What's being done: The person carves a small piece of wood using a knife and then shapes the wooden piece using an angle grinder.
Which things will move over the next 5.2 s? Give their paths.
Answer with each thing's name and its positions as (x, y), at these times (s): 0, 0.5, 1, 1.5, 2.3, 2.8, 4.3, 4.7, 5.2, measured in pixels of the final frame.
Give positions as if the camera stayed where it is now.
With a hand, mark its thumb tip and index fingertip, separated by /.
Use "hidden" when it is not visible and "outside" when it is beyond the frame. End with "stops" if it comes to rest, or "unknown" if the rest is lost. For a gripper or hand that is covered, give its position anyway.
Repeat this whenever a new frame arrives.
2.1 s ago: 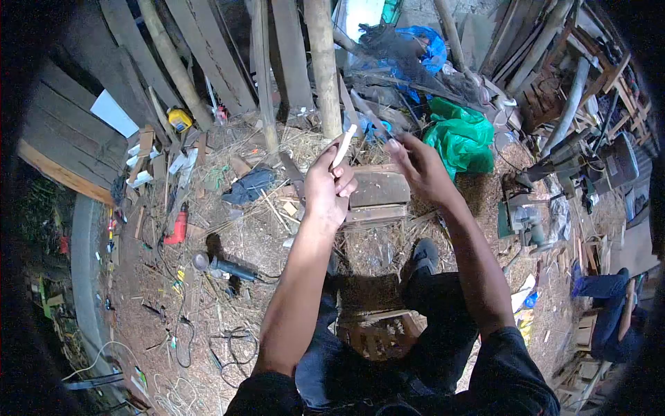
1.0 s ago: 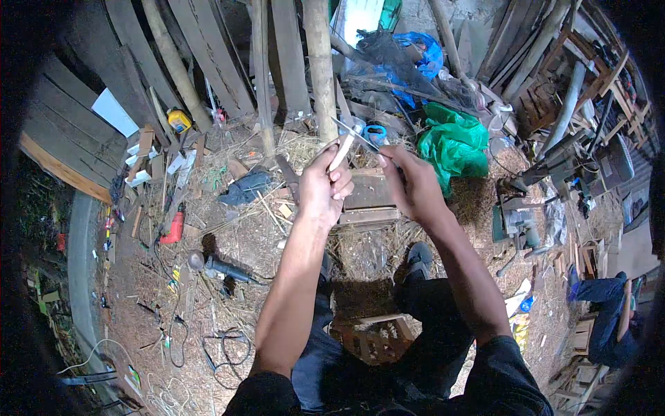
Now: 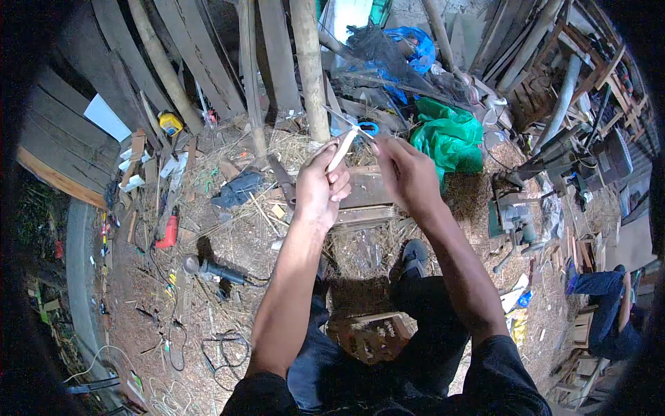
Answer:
small pale carved wood piece: (343, 149) (342, 150) (339, 155) (334, 151) (327, 145) (335, 146) (323, 148) (329, 151) (333, 147)
knife with dark handle: (362, 132) (354, 136) (344, 138) (345, 129) (375, 121) (369, 128) (344, 156) (342, 165) (356, 141)
left hand: (332, 148)/(341, 145) (334, 146)/(345, 142) (328, 150)/(346, 150) (323, 149)/(336, 147) (324, 149)/(327, 146) (334, 151)/(338, 141) (339, 155)/(334, 144) (347, 169)/(335, 138) (342, 151)/(340, 143)
right hand: (381, 155)/(378, 141) (374, 160)/(369, 143) (363, 155)/(357, 149) (364, 155)/(364, 144) (377, 147)/(379, 145) (363, 157)/(364, 154) (371, 171)/(368, 155) (369, 177)/(363, 161) (378, 158)/(376, 145)

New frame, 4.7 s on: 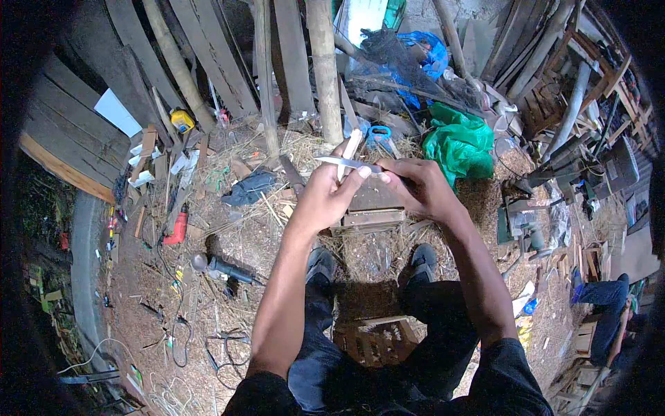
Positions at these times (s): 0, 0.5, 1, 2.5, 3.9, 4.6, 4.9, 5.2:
small pale carved wood piece: (349, 152) (353, 148) (343, 147) (355, 156) (273, 204) (259, 193) (218, 196) (186, 241)
knife with dark handle: (362, 166) (376, 143) (403, 126) (371, 154) (333, 189) (351, 199) stops
left hand: (367, 170)/(355, 139) (362, 153)/(360, 145) (348, 152)/(346, 144) (365, 160)/(361, 157) (270, 203)/(273, 201) (256, 197)/(256, 195) (213, 202)/(212, 202) (186, 243)/(187, 242)
right hand: (387, 179)/(382, 163) (397, 160)/(395, 148) (401, 146)/(400, 153) (391, 168)/(395, 161) (347, 191)/(352, 185) (333, 184)/(339, 172) (243, 182)/(256, 179) (215, 213)/(223, 213)

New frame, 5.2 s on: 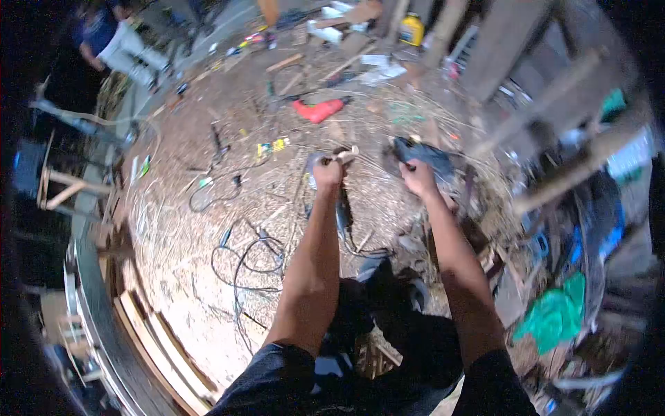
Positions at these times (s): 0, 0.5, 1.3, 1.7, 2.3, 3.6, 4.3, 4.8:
small pale carved wood piece: (344, 155) (312, 199) (315, 161) (396, 157) (491, 245) (533, 340) (527, 275) (528, 286)
dark corded angle grinder: (337, 200) (327, 186) (362, 142) (469, 175) (566, 275) (588, 342) (557, 372) (557, 379)
left hand: (341, 156)/(342, 156) (313, 194)/(309, 197) (302, 157)/(305, 158) (371, 152)/(377, 152) (488, 239)/(487, 215) (531, 356)/(541, 339) (528, 268)/(536, 261) (527, 278)/(533, 277)
right hand: (399, 164)/(404, 171) (326, 201)/(333, 191) (356, 157)/(359, 163) (429, 189)/(437, 181) (544, 236)/(544, 232) (606, 312)/(597, 295) (587, 341)/(570, 335) (583, 346)/(574, 338)

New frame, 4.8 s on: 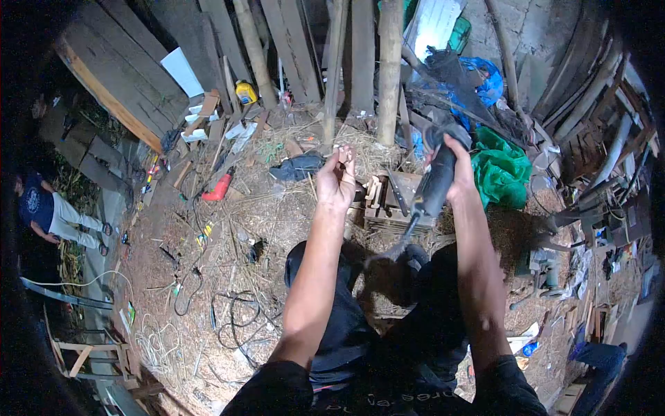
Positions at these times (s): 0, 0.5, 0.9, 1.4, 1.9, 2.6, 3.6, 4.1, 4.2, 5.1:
small pale carved wood piece: (343, 155) (383, 158) (377, 171) (391, 184) hidden hidden (417, 179) (421, 184) (423, 184) (435, 193)
knife with dark handle: (396, 190) (396, 190) (396, 190) (396, 190) (398, 183) (395, 172) stops
dark corded angle grinder: (441, 168) (446, 160) (452, 164) (452, 170) (433, 172) (425, 171) (459, 172) (458, 172) (457, 170) (464, 164)
left hand: (333, 152)/(338, 147) (376, 154)/(380, 149) (371, 158)/(377, 155) (400, 193)/(391, 188) (406, 198)/(398, 199) (380, 199)/(370, 195) (434, 196)/(430, 173) (435, 196)/(428, 178) (435, 196)/(426, 177) (442, 192)/(435, 183)
right hand: (449, 135)/(438, 143) (453, 132)/(447, 139) (463, 134)/(457, 142) (461, 143)/(456, 153) (432, 151)/(438, 161) (417, 155)/(423, 161) (472, 145)/(462, 149) (472, 148)/(464, 155) (468, 146)/(462, 153) (474, 142)/(469, 147)

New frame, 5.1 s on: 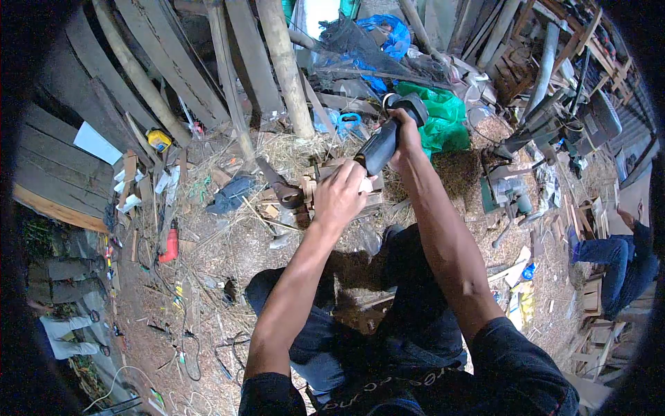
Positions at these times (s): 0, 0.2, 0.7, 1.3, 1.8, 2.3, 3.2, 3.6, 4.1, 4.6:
small pale carved wood piece: (365, 184) (366, 185) (338, 160) (335, 167) (336, 183) (334, 183) (335, 183) (339, 181) (333, 185) (331, 186)
dark corded angle grinder: (389, 136) (390, 136) (392, 136) (390, 153) (381, 184) (376, 187) (378, 191) (383, 184) (374, 189) (372, 190)
left hand: (372, 180)/(360, 175) (373, 180)/(362, 178) (347, 159)/(341, 155) (326, 171)/(326, 168) (330, 185)/(329, 186) (325, 189)/(328, 188) (326, 185)/(330, 187) (329, 185)/(331, 188) (324, 191)/(325, 192) (324, 191)/(326, 193)
right hand: (392, 109)/(388, 116) (393, 111)/(388, 117) (393, 110)/(390, 117) (378, 152)/(383, 147) (366, 181)/(381, 170) (363, 189)/(373, 178) (366, 192)/(380, 181) (368, 181)/(382, 174) (362, 189)/(372, 181) (358, 189)/(368, 182)

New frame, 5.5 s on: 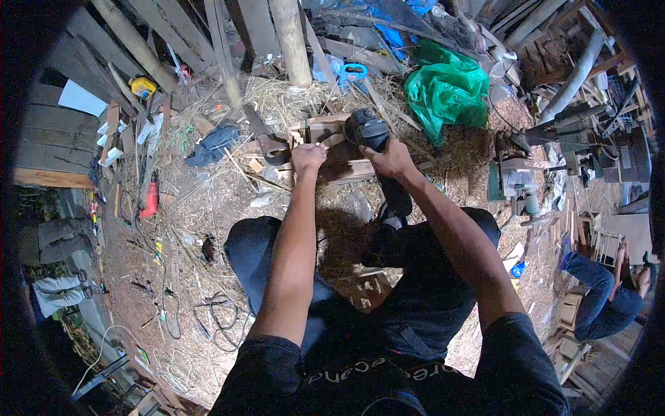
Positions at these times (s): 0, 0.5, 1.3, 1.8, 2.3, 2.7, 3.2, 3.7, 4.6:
right hand: (363, 151)/(377, 142) (368, 150)/(381, 141) (372, 150)/(384, 147) (372, 147)/(382, 140) (375, 145)/(388, 142) (355, 162)/(368, 151) (359, 152)/(375, 144) (354, 153)/(366, 144) (358, 145)/(369, 137)

